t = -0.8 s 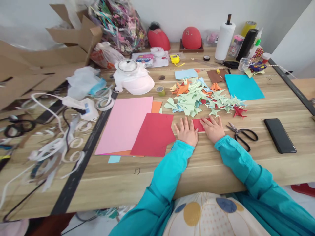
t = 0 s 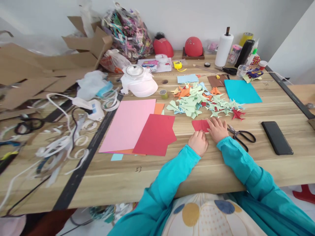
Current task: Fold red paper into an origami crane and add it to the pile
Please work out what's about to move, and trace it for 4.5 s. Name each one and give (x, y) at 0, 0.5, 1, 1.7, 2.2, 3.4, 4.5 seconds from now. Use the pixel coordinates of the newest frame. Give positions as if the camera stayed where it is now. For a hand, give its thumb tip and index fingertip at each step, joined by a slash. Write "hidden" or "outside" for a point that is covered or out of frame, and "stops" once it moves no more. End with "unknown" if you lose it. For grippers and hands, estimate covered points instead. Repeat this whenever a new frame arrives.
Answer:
left hand: (208, 140)/(206, 132) (205, 140)/(206, 132) (204, 142)/(206, 133) (194, 142)/(200, 131) (193, 139)/(200, 131) (202, 132)/(202, 130) (199, 135)/(201, 133)
right hand: (208, 128)/(207, 119) (207, 134)/(203, 129) (205, 136)/(203, 130) (204, 137)/(202, 133) (206, 136)/(203, 134) (206, 132)/(204, 130) (208, 133)/(203, 133)

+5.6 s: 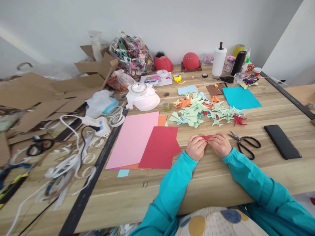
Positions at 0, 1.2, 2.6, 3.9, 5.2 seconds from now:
left hand: (205, 145)/(209, 144) (199, 141)/(203, 141) (196, 136)/(195, 136) (205, 143)/(205, 138) (203, 140)/(202, 138)
right hand: (211, 142)/(207, 143) (218, 139)/(214, 138) (212, 140)/(213, 131) (213, 139)/(213, 138) (208, 145)/(207, 143)

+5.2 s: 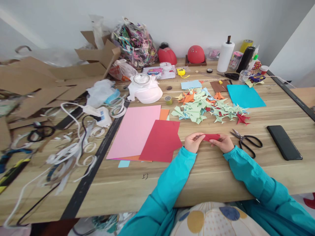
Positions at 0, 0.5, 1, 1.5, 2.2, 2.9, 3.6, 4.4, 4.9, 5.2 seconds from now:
small red origami paper: (211, 137) (211, 139) (210, 140) (211, 144) (214, 150) (215, 145) (218, 140) stops
left hand: (205, 136)/(204, 134) (206, 137)/(205, 135) (207, 138)/(206, 136) (210, 140)/(209, 140) (213, 146)/(210, 139) (217, 145)/(212, 148) (216, 143)/(215, 147) (217, 144)/(215, 144) (215, 143)/(212, 148) (215, 143)/(213, 147)
right hand: (210, 142)/(209, 139) (212, 139)/(210, 137) (213, 139)/(211, 140) (211, 141)/(210, 141) (210, 142)/(210, 144) (213, 137)/(214, 140) (217, 133)/(217, 136) (221, 130)/(221, 133) stops

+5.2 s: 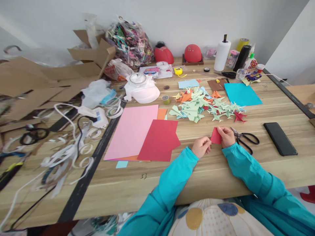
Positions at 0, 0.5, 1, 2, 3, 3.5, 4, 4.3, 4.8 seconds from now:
small red origami paper: (216, 136) (216, 137) (212, 138) (208, 137) (208, 136) (208, 138) (207, 141) (206, 143) (206, 144)
left hand: (212, 141)/(211, 145) (211, 140)/(208, 147) (211, 138)/(208, 143) (213, 144)/(207, 136) (205, 138)/(202, 132) (203, 138)/(201, 132) (204, 136)/(204, 136) stops
right hand: (218, 128)/(217, 130) (218, 128)/(218, 133) (212, 133)/(212, 135) (210, 136)/(210, 137) (212, 133)/(211, 135) (214, 132)/(213, 131) (210, 136)/(209, 134) stops

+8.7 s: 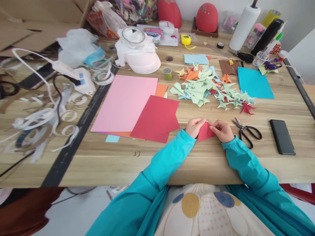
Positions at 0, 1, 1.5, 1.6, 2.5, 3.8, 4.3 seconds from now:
small red origami paper: (206, 132) (206, 133) (206, 133) (206, 133) (205, 130) (212, 149) (214, 151)
left hand: (207, 119)/(209, 124) (211, 124)/(210, 125) (211, 124)/(210, 126) (210, 124)/(210, 125) (206, 120)/(205, 120) (215, 140)/(211, 143) (216, 143)/(208, 145)
right hand: (210, 127)/(212, 129) (211, 127)/(212, 130) (210, 128)/(212, 130) (209, 128)/(212, 130) (212, 126)/(215, 130) (213, 141)/(218, 144) (213, 144)/(221, 144)

